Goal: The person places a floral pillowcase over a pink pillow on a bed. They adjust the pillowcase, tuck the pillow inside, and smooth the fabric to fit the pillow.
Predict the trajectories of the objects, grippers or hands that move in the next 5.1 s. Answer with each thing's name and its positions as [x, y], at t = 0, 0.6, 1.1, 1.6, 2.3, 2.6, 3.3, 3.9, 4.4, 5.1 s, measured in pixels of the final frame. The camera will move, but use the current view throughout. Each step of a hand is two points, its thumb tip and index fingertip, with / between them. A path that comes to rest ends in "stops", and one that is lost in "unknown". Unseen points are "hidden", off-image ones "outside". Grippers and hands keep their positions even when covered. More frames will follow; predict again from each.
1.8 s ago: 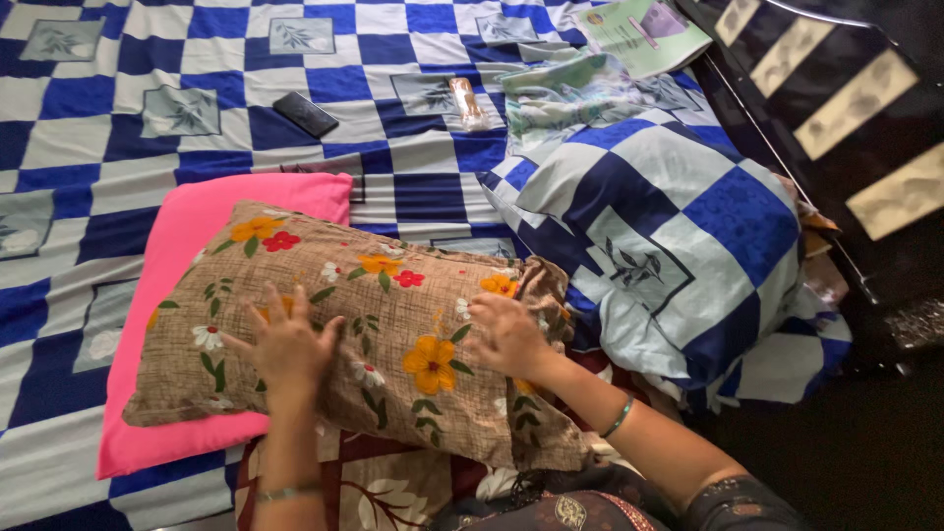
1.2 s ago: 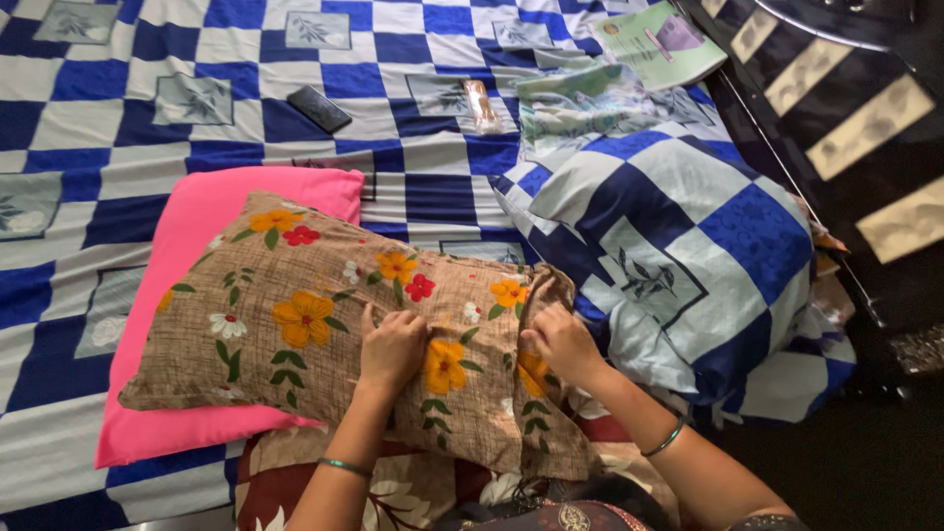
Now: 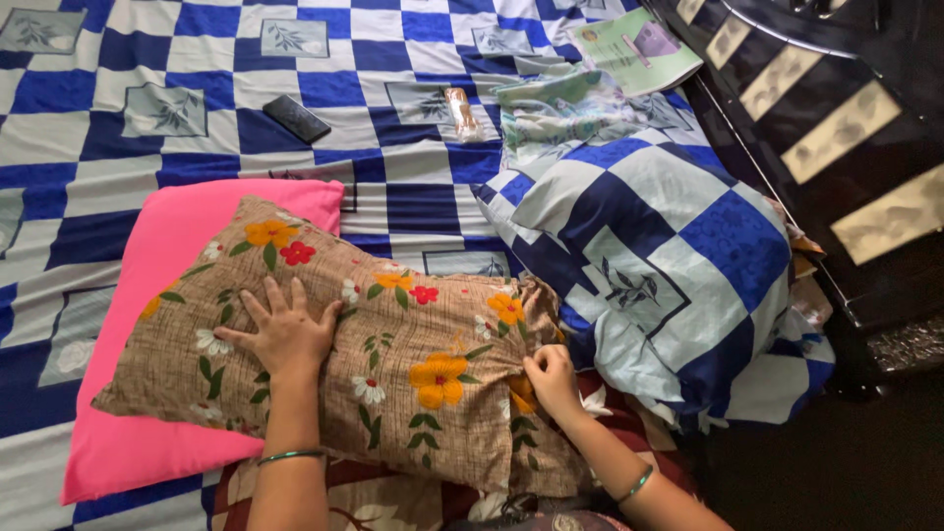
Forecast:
pillow in brown floral cover: [357, 351] [384, 329] [536, 343] [561, 316] [539, 332] [484, 347] [488, 352] [479, 356] [487, 359] [489, 376]
left hand: [338, 306]/[294, 278] [327, 313]/[278, 294] [406, 347]/[365, 321] [415, 356]/[401, 340] [388, 343]/[381, 317] [324, 363]/[317, 350] [279, 367]/[289, 373] [284, 376]/[300, 364] [300, 355]/[311, 362] [379, 376]/[355, 338]
right hand: [525, 357]/[537, 363] [517, 294]/[528, 273] [680, 238]/[696, 210] [448, 327]/[463, 280] [466, 318]/[479, 284] [498, 282]/[510, 233] [377, 382]/[399, 334] [305, 401]/[308, 397] [338, 405]/[325, 352] [351, 272]/[383, 188]

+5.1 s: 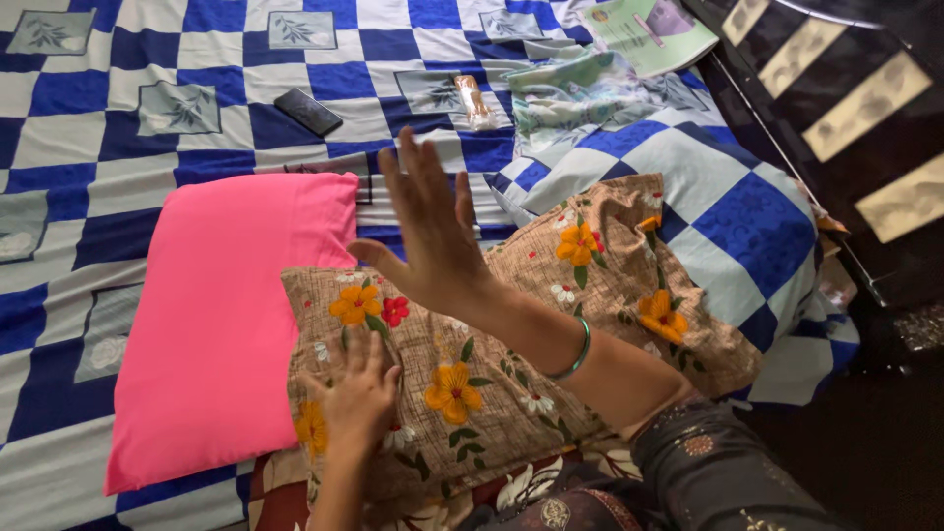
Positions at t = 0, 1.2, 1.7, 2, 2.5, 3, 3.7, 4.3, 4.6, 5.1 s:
pillow in brown floral cover: [501, 361] [487, 357] [482, 360] [475, 277] [682, 218] [599, 269] [583, 297] [600, 304] [585, 309] [583, 300]
pink pillow: [221, 324] [221, 324] [221, 324] [221, 324] [221, 324] [221, 324] [221, 324] [221, 324] [221, 324] [252, 328]
left hand: [393, 363]/[368, 326] [338, 339]/[264, 331] [322, 347]/[323, 351] [308, 304]/[286, 294] [422, 323]/[381, 262] [488, 357]/[479, 336] [470, 372]/[447, 342] [528, 387]/[496, 346] [499, 355]/[484, 346] [325, 373]/[293, 342]
right hand: [368, 259]/[399, 175] [558, 237]/[590, 199] [583, 261]/[582, 256] [663, 226]/[672, 200] [744, 301]/[747, 294] [619, 390]/[608, 365] [686, 287]/[685, 276] [906, 244]/[922, 229] [619, 257]/[665, 230] [633, 263]/[658, 237]

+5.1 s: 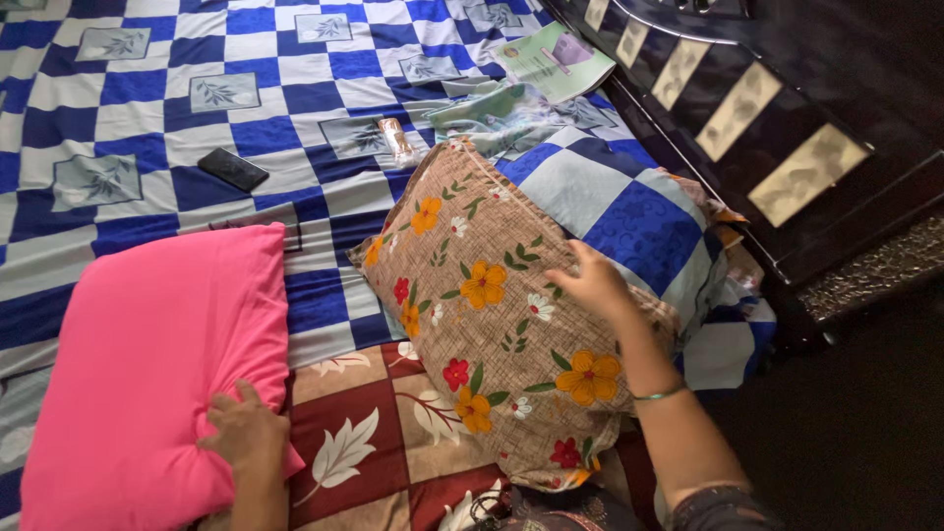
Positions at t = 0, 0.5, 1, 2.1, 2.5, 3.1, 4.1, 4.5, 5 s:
pillow in brown floral cover: [509, 313] [520, 273] stops
pink pillow: [165, 376] [166, 383] [376, 275] [392, 241] [359, 253] [343, 302] [236, 429] stops
brown floral pillowcase: [717, 214] [717, 214] [717, 214] [693, 169] [688, 186] [678, 45] [256, 328] [196, 409] [299, 218]
left hand: [275, 418]/[240, 391] [234, 432]/[206, 426] [469, 346]/[451, 349] [472, 313]/[459, 318] [461, 345]/[446, 345] [458, 329]/[446, 335] [294, 370]/[290, 350] [135, 418]/[105, 402] outside
right hand: [553, 272]/[575, 246] [735, 304]/[737, 314] [744, 249]/[743, 268] [708, 145]/[713, 169] [642, 117]/[657, 125] [564, 82]/[571, 74] [402, 371]/[387, 335] [378, 343]/[353, 329] [530, 117]/[526, 120]

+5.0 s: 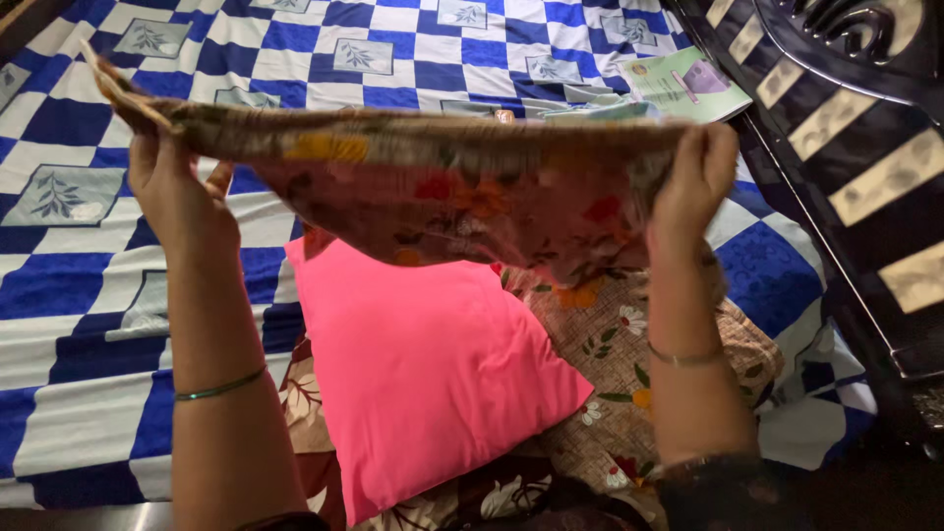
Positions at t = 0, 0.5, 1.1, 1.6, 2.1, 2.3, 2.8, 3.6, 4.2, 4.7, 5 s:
brown floral pillowcase: [443, 184] [427, 326] [410, 260] [417, 269] [388, 277] [388, 278] [406, 271] [472, 291] [415, 325] [408, 337] [431, 341]
left hand: [177, 138]/[160, 114] [340, 318]/[277, 313] [244, 179]/[188, 158] [536, 386]/[512, 316] [502, 320]/[460, 282] [429, 286]/[421, 261] [346, 296]/[359, 277] [449, 354]/[444, 353] [505, 325]/[453, 267] [501, 374]/[479, 310] [286, 299]/[280, 281]
right hand: [684, 134]/[678, 136] [504, 403]/[494, 344] [551, 290]/[553, 264] [585, 252]/[591, 238] [527, 297]/[507, 233] [541, 274]/[533, 221] [563, 250]/[550, 236] [574, 309]/[560, 250] [496, 326]/[538, 241] [506, 352]/[500, 336] [515, 257]/[511, 267]

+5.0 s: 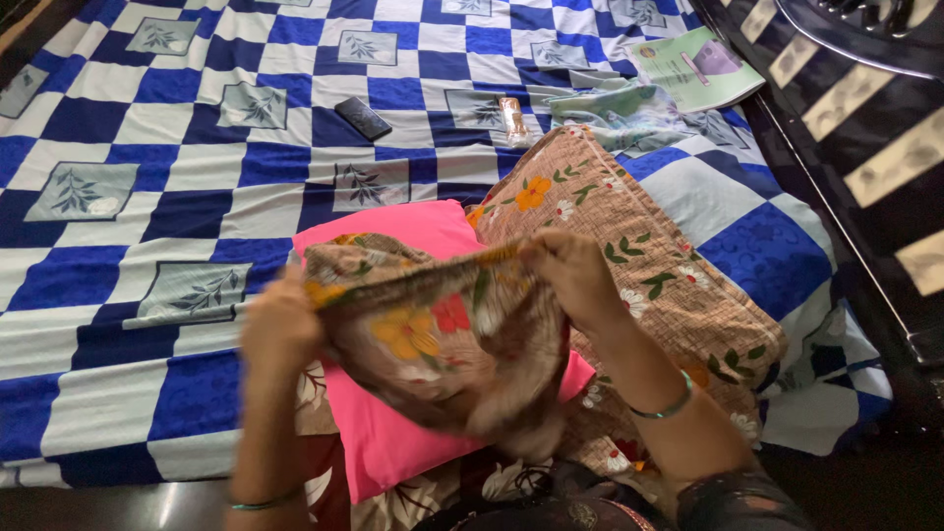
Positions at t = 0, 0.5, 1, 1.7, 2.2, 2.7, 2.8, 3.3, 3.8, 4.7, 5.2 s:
pink pillow: [413, 347] [413, 347] [413, 347] [413, 347] [447, 349] [427, 332] [422, 304] [646, 179] [575, 309] [558, 344] [567, 377]
brown floral pillowcase: [435, 332] [309, 316] [314, 352] [416, 249] [367, 314] [363, 302] [365, 302] [379, 340] [360, 348] [356, 338] [329, 313]
left hand: [294, 289]/[289, 271] [235, 187]/[216, 162] [330, 342]/[255, 355] [370, 244]/[354, 218] [275, 317]/[270, 322] [344, 303]/[325, 284] [341, 290]/[322, 270] [365, 285]/[343, 282] [348, 275]/[335, 272] [361, 190]/[358, 178] [405, 214]/[425, 179]
right hand: [519, 248]/[515, 258] [467, 305]/[467, 309] [422, 309]/[443, 272] [510, 214]/[507, 208] [476, 277]/[491, 283] [474, 269]/[476, 268] [474, 256]/[476, 246] [785, 199]/[799, 159] [627, 311]/[625, 271] [574, 368]/[561, 322] [440, 322]/[405, 261]

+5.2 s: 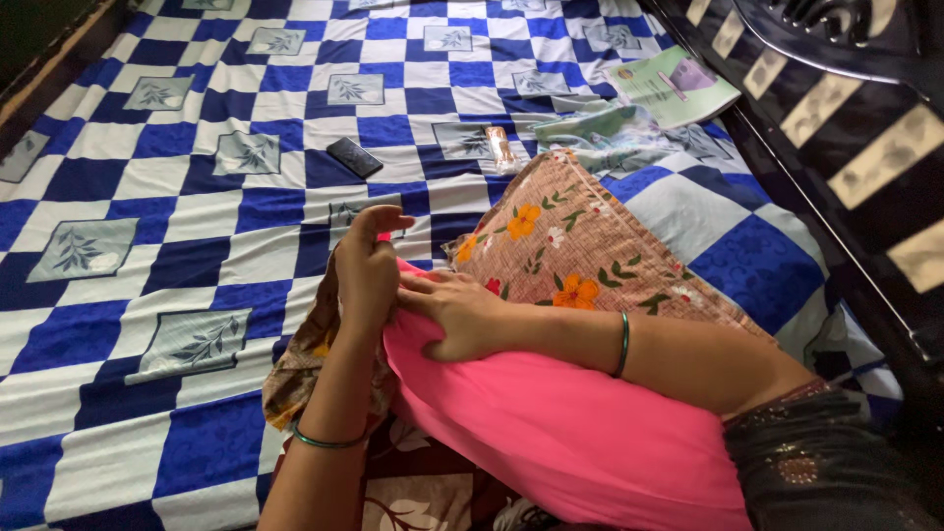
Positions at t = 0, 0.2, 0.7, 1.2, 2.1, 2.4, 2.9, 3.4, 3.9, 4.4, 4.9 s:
pink pillow: [553, 413] [547, 407] [514, 391] [488, 392] [516, 405] [528, 418] [524, 409] [514, 408] [491, 393] [488, 408] [509, 420]
brown floral pillowcase: [313, 354] [310, 335] [330, 390] [306, 362] [323, 362] [317, 324] [329, 346] [298, 348] [304, 373] [317, 373] [299, 344]
left hand: [382, 245]/[399, 207] [418, 253]/[444, 223] [345, 261]/[266, 239] [343, 344]/[294, 333] [350, 259]/[362, 244] [408, 345]/[405, 338] [329, 357]/[307, 338] [370, 271]/[372, 256] [323, 302]/[291, 302] [300, 232]/[303, 223] [375, 270]/[372, 251]
right hand: [429, 350]/[387, 292] [426, 326]/[415, 313] [381, 337]/[363, 269] [386, 325]/[366, 273] [395, 321]/[349, 277] [386, 346]/[356, 303] [382, 288]/[377, 263] [386, 325]/[381, 266] [388, 330]/[383, 266] [386, 341]/[330, 287] [370, 320]/[361, 283]

